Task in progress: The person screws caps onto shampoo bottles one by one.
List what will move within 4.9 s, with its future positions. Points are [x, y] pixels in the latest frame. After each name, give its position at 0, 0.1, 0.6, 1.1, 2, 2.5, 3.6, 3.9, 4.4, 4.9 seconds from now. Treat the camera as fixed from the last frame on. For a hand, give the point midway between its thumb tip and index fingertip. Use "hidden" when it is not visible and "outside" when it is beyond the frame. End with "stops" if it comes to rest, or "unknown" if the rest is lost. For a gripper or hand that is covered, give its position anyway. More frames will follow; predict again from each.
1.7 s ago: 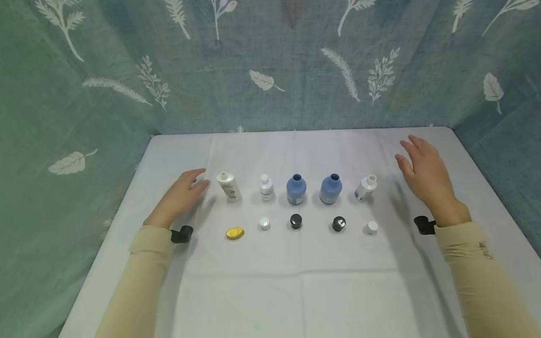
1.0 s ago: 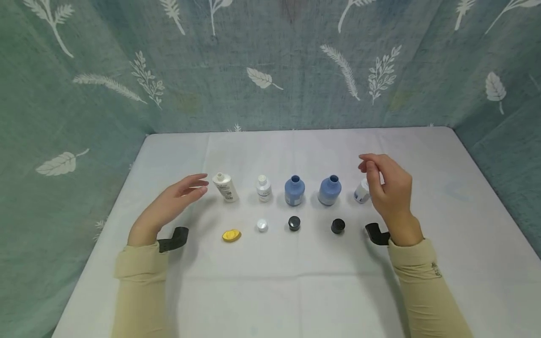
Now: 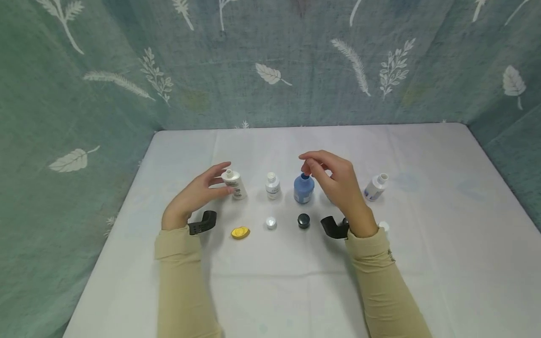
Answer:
yellow oval bottle cap: [240, 233] [240, 233] [240, 233] [240, 233] [240, 233] [240, 233] [237, 231] [238, 225] [242, 213] [244, 206]
right hand: [295, 162] [290, 163] [263, 176] [232, 206] [224, 219] [227, 224] [225, 233] [226, 227] [231, 215] [232, 207]

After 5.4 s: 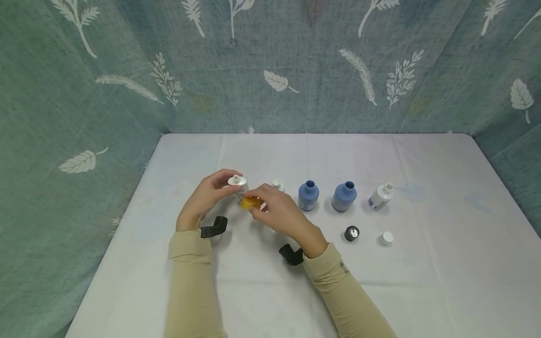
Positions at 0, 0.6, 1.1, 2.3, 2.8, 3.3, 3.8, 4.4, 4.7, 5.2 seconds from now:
yellow oval bottle cap: [251, 203] [248, 185] [240, 179] [235, 178] stops
right hand: [238, 203] [236, 185] [229, 179] [226, 178] [226, 178] [227, 180] [232, 178] [228, 179] stops

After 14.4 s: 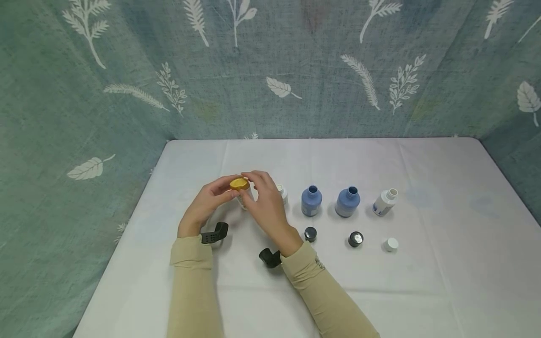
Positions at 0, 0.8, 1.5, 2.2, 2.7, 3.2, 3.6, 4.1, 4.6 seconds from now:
small round white bottle cap: hidden [279, 234] [279, 234] [279, 234] [279, 234] [279, 234] [279, 234] [279, 231] [285, 224]
left hand: [229, 185] [204, 157] [251, 161] [280, 174] [279, 178] [277, 182] [279, 186] [278, 192] [277, 191]
right hand: [231, 182] [237, 171] [263, 171] [277, 200] [270, 220] [266, 228] [265, 232] [265, 233] [271, 222]

